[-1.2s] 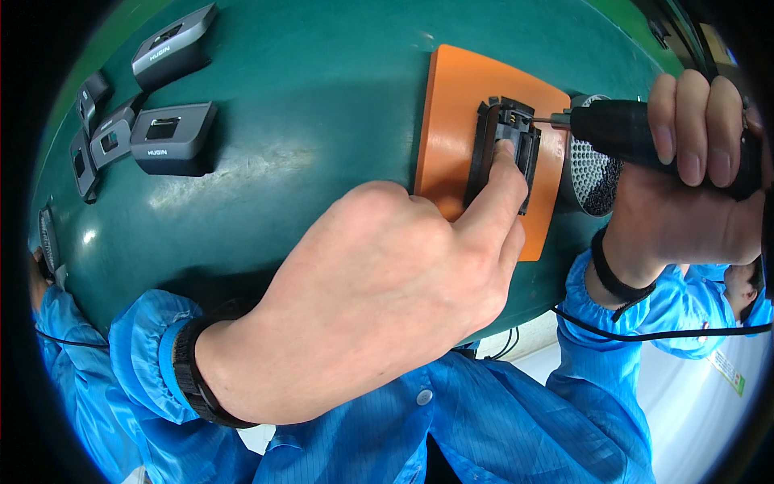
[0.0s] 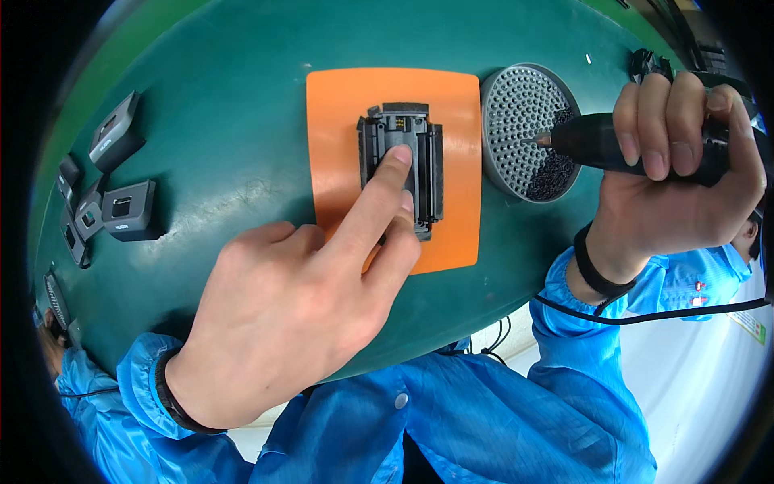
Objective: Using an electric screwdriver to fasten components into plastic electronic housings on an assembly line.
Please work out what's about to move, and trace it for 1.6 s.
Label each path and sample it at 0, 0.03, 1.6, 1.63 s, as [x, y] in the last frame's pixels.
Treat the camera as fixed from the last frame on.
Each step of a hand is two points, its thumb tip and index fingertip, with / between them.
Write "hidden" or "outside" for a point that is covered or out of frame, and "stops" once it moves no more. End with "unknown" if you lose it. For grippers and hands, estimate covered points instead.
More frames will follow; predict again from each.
black electric screwdriver: [629, 144] [625, 144] [572, 260] [571, 261]
left hand: [348, 293]/[373, 221] [347, 293]/[374, 221] [385, 281]/[430, 223] [392, 284]/[436, 222]
right hand: [747, 145]/[709, 108] [744, 143]/[707, 108] [735, 354]/[689, 382] [734, 356]/[687, 384]

